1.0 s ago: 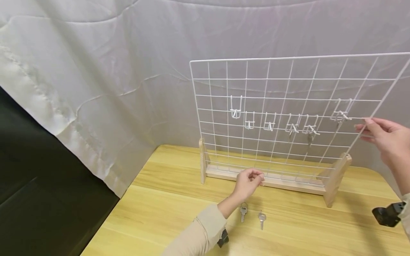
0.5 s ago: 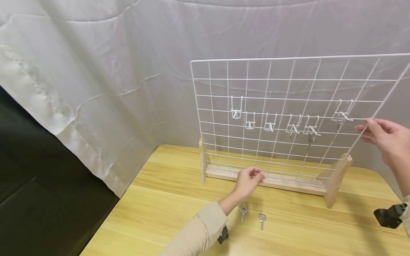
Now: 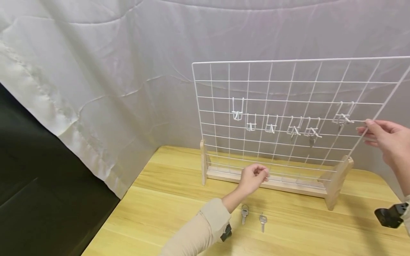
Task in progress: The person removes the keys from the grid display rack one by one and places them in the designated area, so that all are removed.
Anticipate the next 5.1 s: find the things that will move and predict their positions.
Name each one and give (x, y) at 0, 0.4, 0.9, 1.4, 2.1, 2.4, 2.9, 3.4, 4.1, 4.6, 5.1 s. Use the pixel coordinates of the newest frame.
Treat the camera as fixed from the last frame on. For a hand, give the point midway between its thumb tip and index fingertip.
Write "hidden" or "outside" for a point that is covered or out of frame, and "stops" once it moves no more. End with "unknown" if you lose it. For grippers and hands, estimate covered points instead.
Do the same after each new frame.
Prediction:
silver key on a ring: (292, 137) (292, 137) (292, 137) (292, 137) (293, 136) (294, 136) (297, 142) (296, 150) (292, 150) (292, 154) (291, 175)
left hand: (269, 171) (274, 164) (283, 150) (291, 137) (296, 137) (297, 136) (299, 137) (298, 140) (296, 142) (297, 146) (295, 167)

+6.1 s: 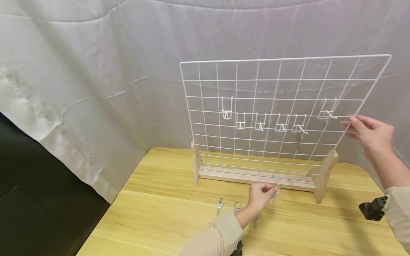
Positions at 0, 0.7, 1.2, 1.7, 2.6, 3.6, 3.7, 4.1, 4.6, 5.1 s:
silver key on a ring: (275, 196) (272, 213) (270, 221) stops
left hand: (278, 189) (275, 206) (273, 217) (272, 219) (269, 217) (280, 179) (282, 173) (286, 162) (289, 152) (299, 143)

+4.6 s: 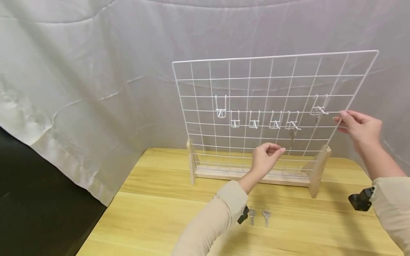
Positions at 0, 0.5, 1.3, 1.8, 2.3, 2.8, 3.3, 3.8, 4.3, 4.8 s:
silver key on a ring: (292, 134) (292, 134) (292, 134) (293, 133) (296, 138) (298, 142) (299, 147) (293, 167) (289, 182) (288, 196)
left hand: (284, 149) (293, 140) (298, 133) (296, 135) (297, 136) (298, 136) (299, 141) (296, 161) (291, 175) (288, 189)

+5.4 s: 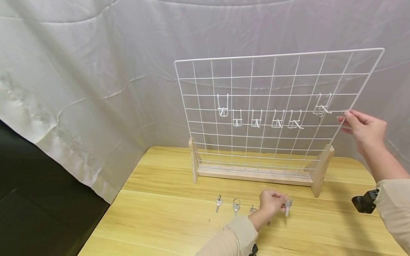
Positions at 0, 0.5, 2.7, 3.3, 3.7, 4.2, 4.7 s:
silver key on a ring: (288, 206) (288, 214) (286, 218) stops
left hand: (287, 199) (287, 207) (282, 208) (279, 185) (284, 167) (295, 152) (313, 140)

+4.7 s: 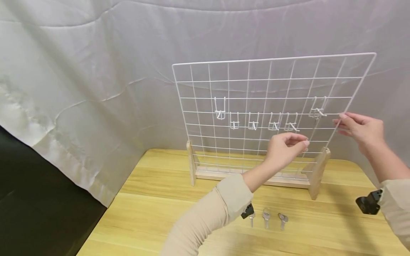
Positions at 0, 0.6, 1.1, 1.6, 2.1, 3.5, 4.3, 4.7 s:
silver key on a ring: (317, 119) (317, 119) (317, 119) (317, 119) (317, 119) (319, 132) (312, 150) (306, 161)
left hand: (309, 142) (313, 117) (315, 115) (317, 113) (321, 117) (324, 121) (315, 144) (309, 155)

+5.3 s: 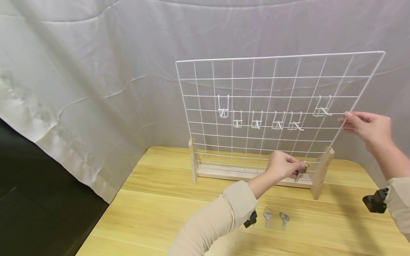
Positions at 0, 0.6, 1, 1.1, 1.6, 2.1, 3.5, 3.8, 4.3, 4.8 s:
silver key on a ring: (301, 171) (298, 185) (296, 198) (295, 201) (291, 208) (296, 219) (306, 223) stops
left hand: (305, 166) (302, 180) (298, 191) (297, 194) (292, 201) (296, 212) (300, 219) (300, 219) (290, 199) (259, 183)

